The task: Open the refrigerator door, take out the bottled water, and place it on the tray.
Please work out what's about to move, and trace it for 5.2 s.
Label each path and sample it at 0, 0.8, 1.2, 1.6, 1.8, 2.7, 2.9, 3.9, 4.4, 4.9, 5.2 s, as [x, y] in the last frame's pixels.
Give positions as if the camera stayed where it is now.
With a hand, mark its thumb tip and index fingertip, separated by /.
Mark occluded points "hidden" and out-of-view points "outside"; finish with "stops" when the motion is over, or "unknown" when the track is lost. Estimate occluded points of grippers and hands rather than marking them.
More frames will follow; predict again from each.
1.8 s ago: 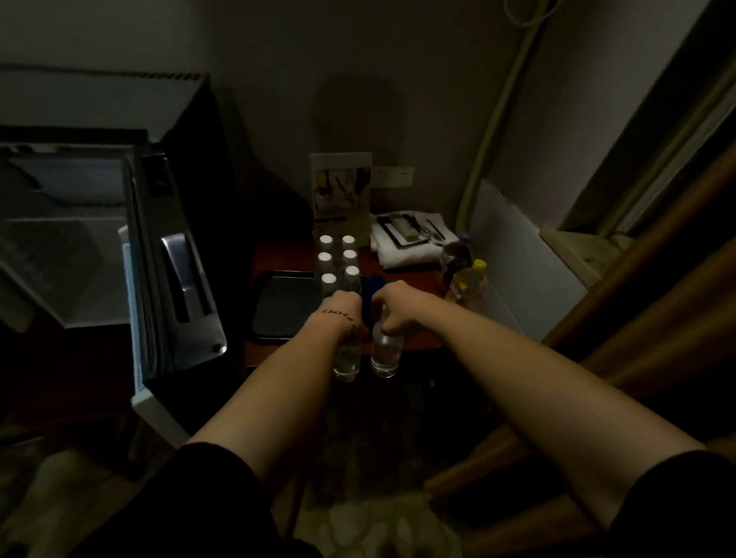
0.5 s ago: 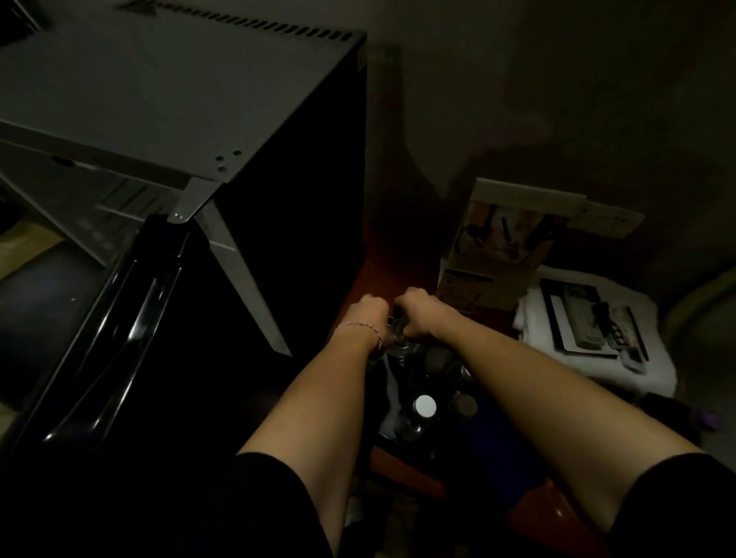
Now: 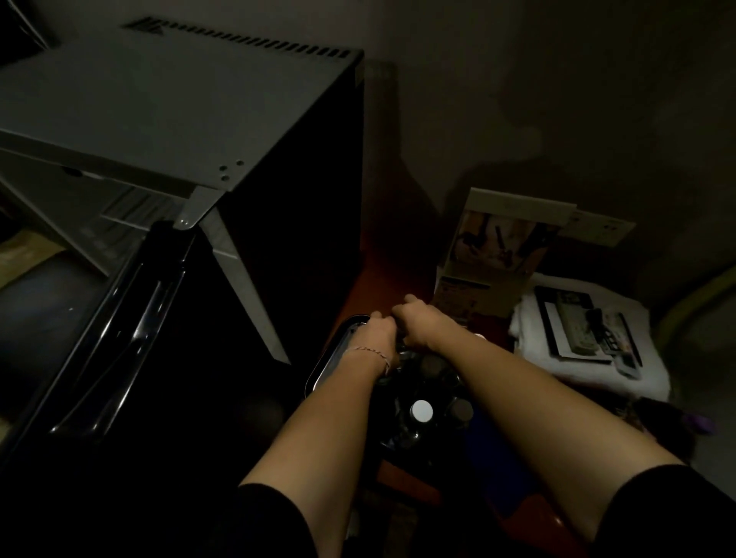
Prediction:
clear water bottle with white cap: hidden hidden hidden hidden [232, 272] [232, 272] [232, 272] [241, 260] [236, 274] [231, 288] [189, 328]
left hand: [396, 352]/[391, 327] outside/[382, 482] outside outside outside [48, 405]/[66, 350] [96, 340]/[121, 296] [225, 261]/[239, 251] unknown
right hand: [405, 339]/[397, 323] [419, 521]/[423, 450] outside outside outside [77, 392]/[104, 353] [121, 336]/[151, 306] [225, 257]/[245, 245] unknown

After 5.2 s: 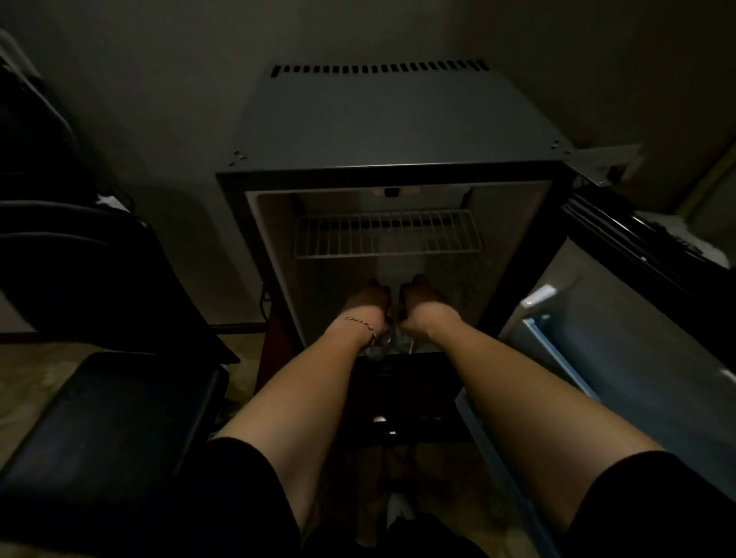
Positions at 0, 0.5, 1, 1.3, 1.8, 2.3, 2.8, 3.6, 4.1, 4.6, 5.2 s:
clear water bottle with white cap: [378, 343] [377, 480] outside outside outside outside [583, 382] [521, 360] [537, 357] [530, 351] [530, 351]
clear water bottle with white cap: [404, 337] [416, 490] outside outside outside outside [662, 342] [537, 320] stops
left hand: [390, 316]/[387, 300] [395, 464]/[392, 444] outside outside outside outside [629, 347]/[608, 336] [544, 322]/[524, 315] [566, 316]/[540, 302] [681, 344]/[646, 316] [632, 335]/[614, 323]
right hand: [394, 319]/[399, 294] [415, 476]/[419, 456] outside outside outside outside [685, 328]/[659, 322] [547, 308]/[522, 300] [588, 292]/[571, 281] [689, 324]/[665, 309] [651, 341]/[626, 327]

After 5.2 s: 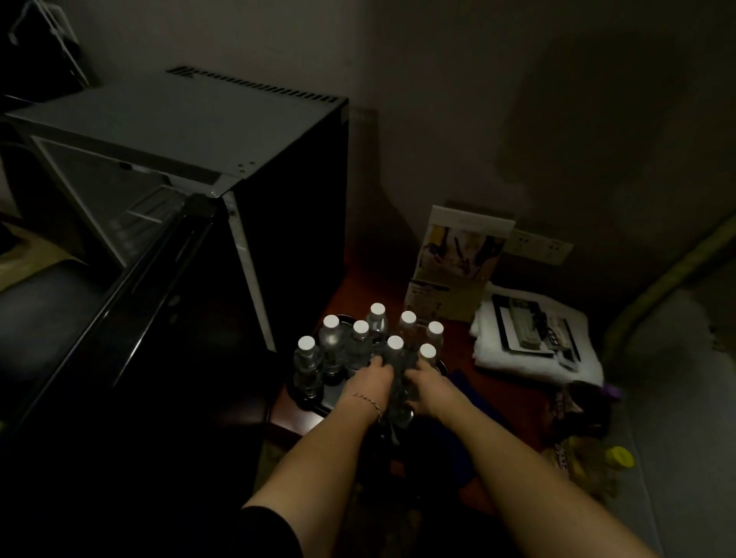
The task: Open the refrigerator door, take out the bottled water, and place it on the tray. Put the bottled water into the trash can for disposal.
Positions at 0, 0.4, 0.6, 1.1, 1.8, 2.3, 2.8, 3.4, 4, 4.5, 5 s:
clear water bottle with white cap: [377, 400] [368, 429] [354, 478] outside outside outside outside outside outside outside outside
clear water bottle with white cap: [405, 405] [412, 424] [407, 467] outside outside outside outside outside outside outside outside
left hand: [385, 388]/[385, 374] [384, 412]/[382, 388] [370, 458]/[367, 427] outside outside outside outside outside outside outside outside
right hand: [404, 403]/[398, 383] [414, 421]/[406, 397] [412, 464]/[398, 436] outside outside outside outside outside outside outside outside

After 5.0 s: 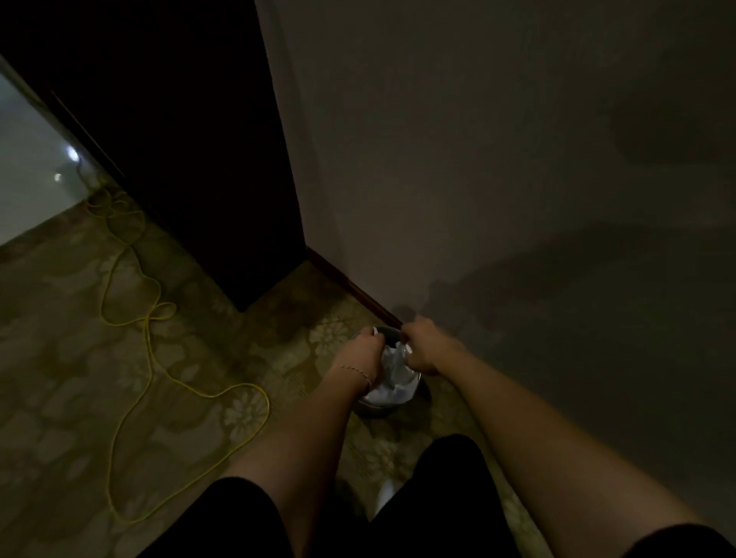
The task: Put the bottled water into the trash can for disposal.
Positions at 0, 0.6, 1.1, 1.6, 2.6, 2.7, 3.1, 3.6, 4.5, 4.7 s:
left hand: [377, 360]/[378, 341] [373, 371]/[371, 340] [474, 308]/[446, 252] unknown
right hand: [404, 353]/[402, 340] [404, 366]/[407, 348] [516, 286]/[516, 231] unknown

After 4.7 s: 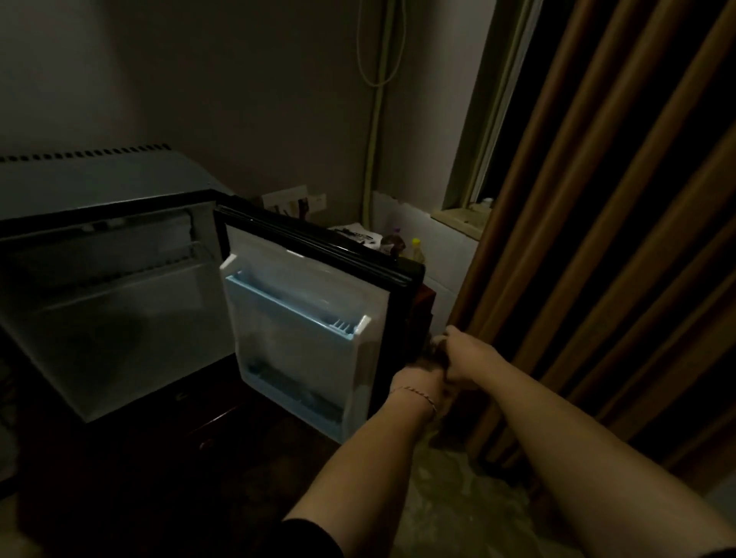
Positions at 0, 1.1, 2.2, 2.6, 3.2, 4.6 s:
clear water bottle with white cap: hidden [340, 259] [326, 277] [356, 282] [425, 345] outside
clear water bottle with white cap: hidden [357, 257] [337, 268] [360, 266] [414, 324] outside
left hand: [443, 389]/[435, 377] [368, 271]/[348, 265] [320, 276]/[314, 272] [347, 270]/[337, 267] [404, 331]/[395, 332] outside
right hand: [444, 370]/[435, 342] [383, 262]/[371, 252] [336, 269]/[328, 267] [357, 261]/[345, 258] [405, 314]/[391, 318] outside

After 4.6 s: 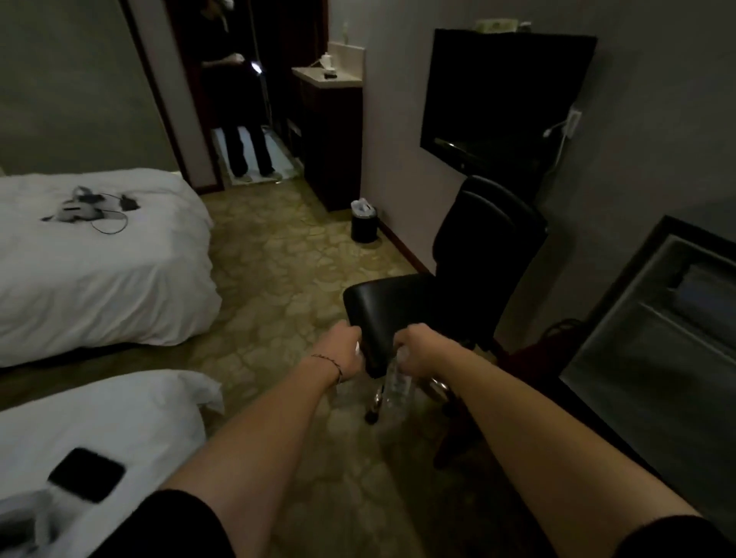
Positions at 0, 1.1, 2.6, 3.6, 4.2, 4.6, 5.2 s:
clear water bottle with white cap: [348, 380] [315, 162] [355, 182] hidden hidden hidden hidden
clear water bottle with white cap: [398, 381] [334, 163] [360, 185] hidden hidden hidden hidden
left hand: [361, 349]/[357, 343] [319, 153]/[319, 152] [355, 183]/[357, 182] [354, 169]/[356, 167] [370, 130]/[375, 128] [384, 157]/[391, 156] [423, 225]/[442, 224]
right hand: [398, 362]/[393, 356] [333, 152]/[334, 153] [361, 184]/[362, 184] [355, 167]/[360, 167] [368, 130]/[379, 128] [380, 155]/[393, 157] [419, 219]/[440, 221]

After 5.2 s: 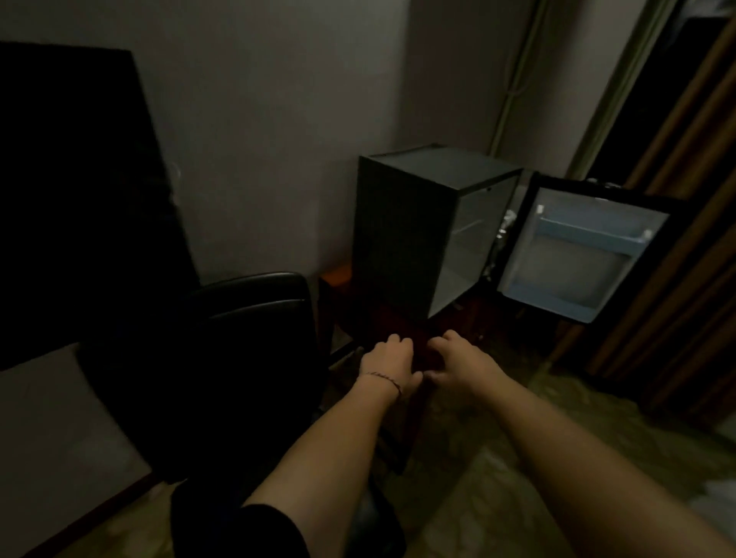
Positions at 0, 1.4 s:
left hand: [422, 372]/[410, 348] [674, 279]/[658, 275]
right hand: [425, 372]/[425, 344] [673, 272]/[665, 265]

